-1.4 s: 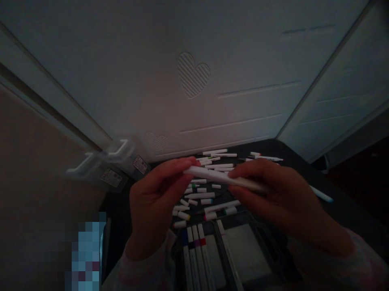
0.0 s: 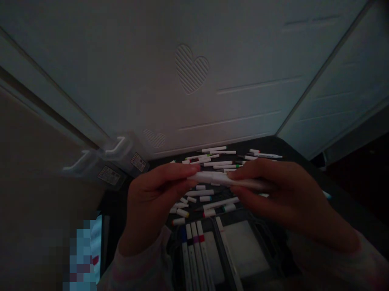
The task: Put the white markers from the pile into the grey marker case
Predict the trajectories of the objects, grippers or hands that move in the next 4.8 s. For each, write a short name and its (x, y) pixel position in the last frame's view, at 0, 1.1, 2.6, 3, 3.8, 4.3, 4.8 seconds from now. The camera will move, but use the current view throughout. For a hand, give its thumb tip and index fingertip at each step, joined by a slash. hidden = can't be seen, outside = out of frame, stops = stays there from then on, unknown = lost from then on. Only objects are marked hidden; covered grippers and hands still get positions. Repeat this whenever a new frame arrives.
white marker with white cap: (227, 180) (219, 177) (239, 239) (243, 255) (215, 251) (214, 252) (223, 250)
left hand: (193, 180)/(196, 170) (190, 174)/(190, 167) (216, 216)/(226, 209) (231, 228)/(238, 225) (212, 227)/(214, 220) (209, 225)/(211, 224) (207, 220)/(209, 221)
right hand: (234, 190)/(228, 187) (227, 189)/(220, 182) (255, 262)/(252, 258) (251, 282)/(254, 277) (221, 275)/(218, 255) (221, 275)/(220, 255) (233, 276)/(230, 261)

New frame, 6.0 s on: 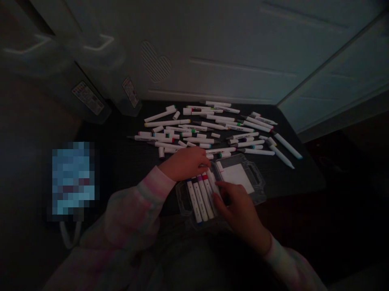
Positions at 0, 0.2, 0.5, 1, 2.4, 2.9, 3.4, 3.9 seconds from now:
right hand: (215, 194)/(215, 185) (215, 194)/(215, 186) (216, 195)/(214, 186) (229, 201)/(221, 192) (224, 214)/(215, 196) stops

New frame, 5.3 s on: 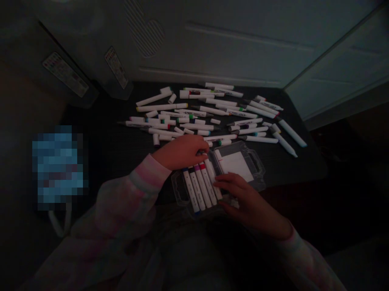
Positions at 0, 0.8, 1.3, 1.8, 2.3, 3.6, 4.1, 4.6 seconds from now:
white marker with white cap: (213, 178) (213, 178) (212, 178) (212, 177) (211, 176) (202, 163) stops
left hand: (206, 156)/(207, 156) (205, 157)/(206, 158) (205, 157)/(207, 158) (202, 153)/(206, 156) (200, 140)/(205, 141) (161, 105)/(165, 103) stops
right hand: (223, 204)/(213, 186) (222, 202)/(212, 185) (221, 203)/(211, 184) (220, 204)/(210, 185) (217, 206)/(209, 185) (196, 202)/(193, 174) (194, 202)/(192, 174) (199, 200)/(194, 176)

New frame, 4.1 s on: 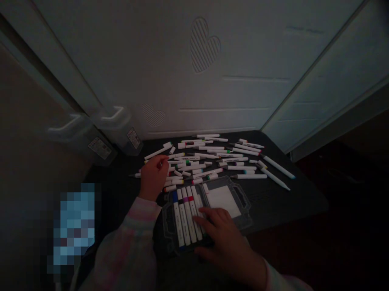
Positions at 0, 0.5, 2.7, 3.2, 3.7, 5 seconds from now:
white marker with white cap: (198, 206) (199, 206) (203, 195) stops
right hand: (198, 254)/(193, 220) (203, 251)/(195, 222) (237, 128)/(231, 131) (226, 141)/(221, 145) (217, 145)/(213, 147) (215, 145)/(210, 144)

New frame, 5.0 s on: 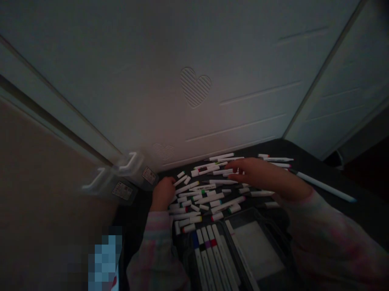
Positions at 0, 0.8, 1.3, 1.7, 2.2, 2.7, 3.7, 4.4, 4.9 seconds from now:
white marker with green band and tip: (194, 194) (194, 194) (194, 194) (194, 194) (197, 195) (197, 190) (222, 185) (225, 193) (222, 189)
left hand: (177, 184)/(175, 185) (161, 184)/(162, 182) (173, 186)/(171, 187) (173, 187)/(174, 185) (188, 194)/(189, 193) (187, 195)/(188, 194) (218, 193)/(228, 194) (220, 187)/(237, 197) (228, 202)/(230, 201)
right hand: (229, 175)/(224, 171) (229, 175)/(224, 169) (228, 176)/(224, 168) (229, 175)/(225, 168) (226, 178)/(222, 171) (226, 178)/(222, 171) (219, 182)/(220, 185) (217, 168)/(231, 189) (218, 182)/(213, 190)

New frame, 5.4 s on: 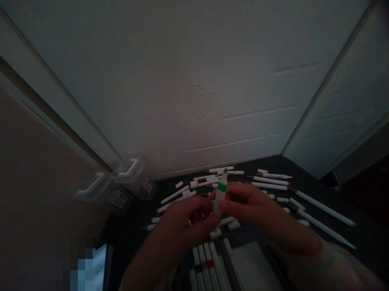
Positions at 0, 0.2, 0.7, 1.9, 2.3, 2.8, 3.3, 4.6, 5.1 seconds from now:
white marker with green band and tip: (219, 202) (230, 188) (238, 180) (244, 177) (244, 177) (244, 177) (243, 174) stops
white marker cap: hidden hidden hidden (205, 212) (215, 230) (188, 189) (198, 201) hidden hidden
left hand: (216, 217)/(214, 217) (177, 198)/(176, 199) (180, 209)/(184, 210) (203, 217)/(206, 216) (214, 238)/(212, 236) (187, 186)/(191, 187) (200, 205)/(198, 203) (194, 219)/(193, 220) (200, 195)/(204, 199)
right hand: (218, 204)/(211, 207) (224, 191)/(217, 192) (233, 182)/(223, 177) (239, 176)/(233, 177) (239, 179)/(233, 176) (239, 178)/(232, 175) (239, 175)/(232, 174) stops

